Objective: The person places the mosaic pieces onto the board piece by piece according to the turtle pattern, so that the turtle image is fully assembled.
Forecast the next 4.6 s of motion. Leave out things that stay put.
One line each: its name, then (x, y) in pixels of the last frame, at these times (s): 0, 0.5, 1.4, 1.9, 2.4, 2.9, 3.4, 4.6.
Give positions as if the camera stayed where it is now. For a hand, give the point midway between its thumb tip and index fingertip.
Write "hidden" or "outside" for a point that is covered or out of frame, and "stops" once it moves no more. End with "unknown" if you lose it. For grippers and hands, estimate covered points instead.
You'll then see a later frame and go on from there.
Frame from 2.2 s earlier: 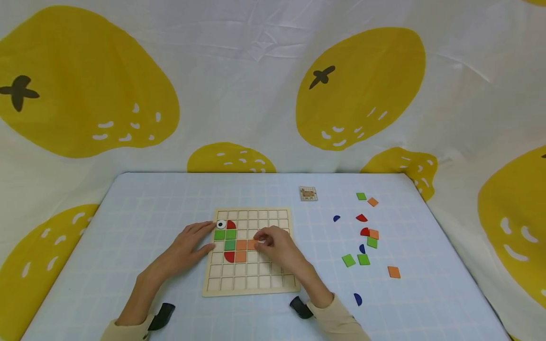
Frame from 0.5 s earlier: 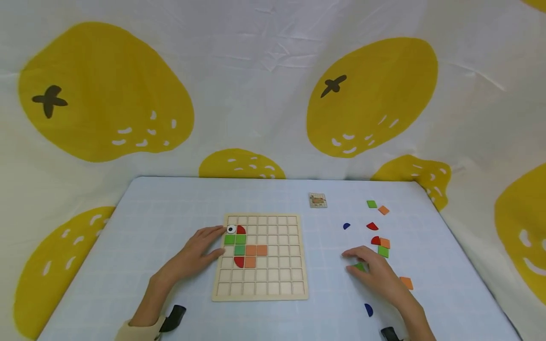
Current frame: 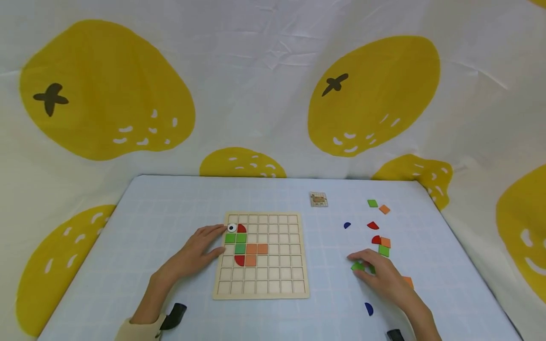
green square tile: (357, 267) (356, 267) (338, 258) (323, 253) (299, 249) (277, 250) (263, 258) (262, 260)
right hand: (351, 268) (351, 268) (339, 257) (322, 254) (299, 250) (276, 251) (262, 259) (276, 259)

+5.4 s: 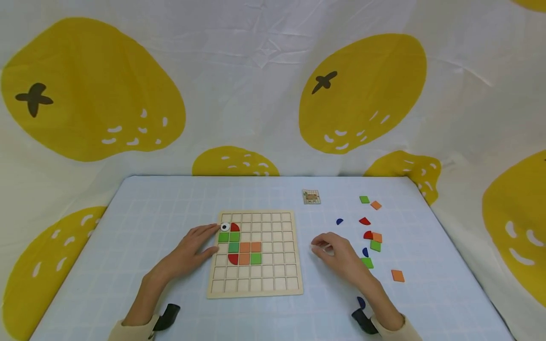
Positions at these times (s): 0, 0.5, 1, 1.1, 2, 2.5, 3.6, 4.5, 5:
green square tile: (368, 262) (368, 262) (368, 262) (367, 262) (365, 262) (348, 254) (304, 241) (269, 246) (266, 247)
right hand: (311, 250) (341, 250) (361, 260) (363, 262) (363, 266) (349, 256) (303, 240) (268, 246) (265, 248)

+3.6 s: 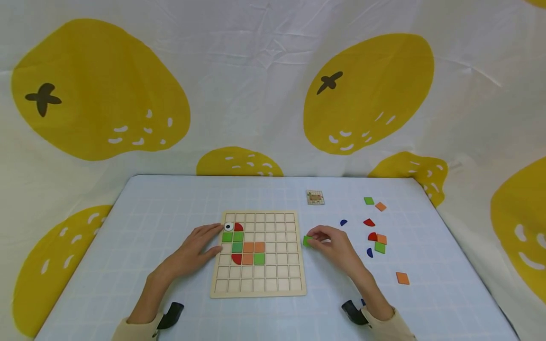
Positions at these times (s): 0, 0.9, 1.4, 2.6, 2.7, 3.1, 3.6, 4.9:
green square tile: (307, 242) (273, 246) stops
right hand: (307, 241) (271, 246) (269, 248) (281, 246) (285, 246) (304, 241) (337, 233) (380, 241)

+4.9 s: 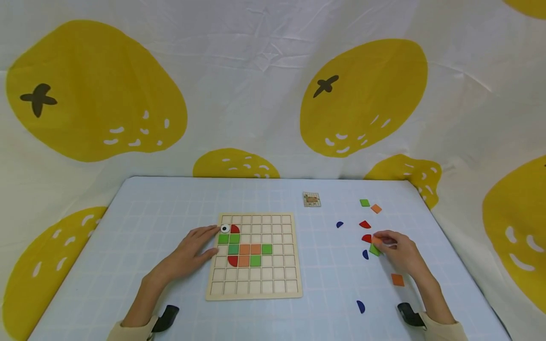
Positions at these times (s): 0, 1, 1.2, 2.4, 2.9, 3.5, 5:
orange square tile: (376, 242) (361, 240) (353, 240) (293, 243) (272, 251) (266, 260) (267, 260)
right hand: (376, 242) (362, 240) (355, 239) (293, 244) (271, 252) (266, 263) (326, 248)

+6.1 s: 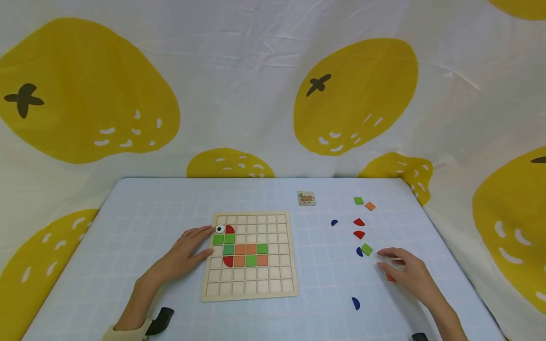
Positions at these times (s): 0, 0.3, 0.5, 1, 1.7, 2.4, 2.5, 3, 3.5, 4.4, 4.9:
orange square tile: (391, 278) (391, 278) (391, 274) (388, 271) (368, 250) (336, 236) (330, 236) (301, 236) (283, 240) (273, 248) (273, 248)
right hand: (380, 262) (386, 272) (387, 276) (385, 273) (366, 249) (335, 238) (329, 238) (299, 237) (281, 241) (272, 249) (273, 249)

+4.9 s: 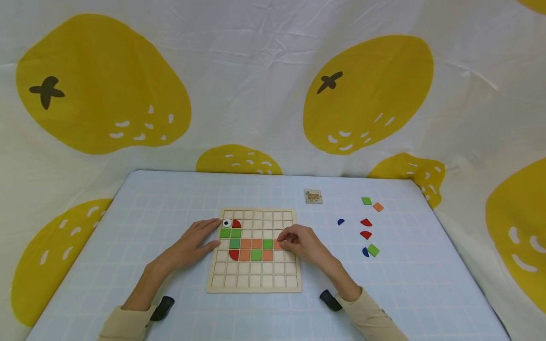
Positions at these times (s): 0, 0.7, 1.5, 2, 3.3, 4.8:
green square tile: (373, 250) (373, 250) hidden hidden (364, 244) (300, 247)
right hand: (278, 245) (299, 241) (345, 239) (368, 244) (364, 244) (298, 246)

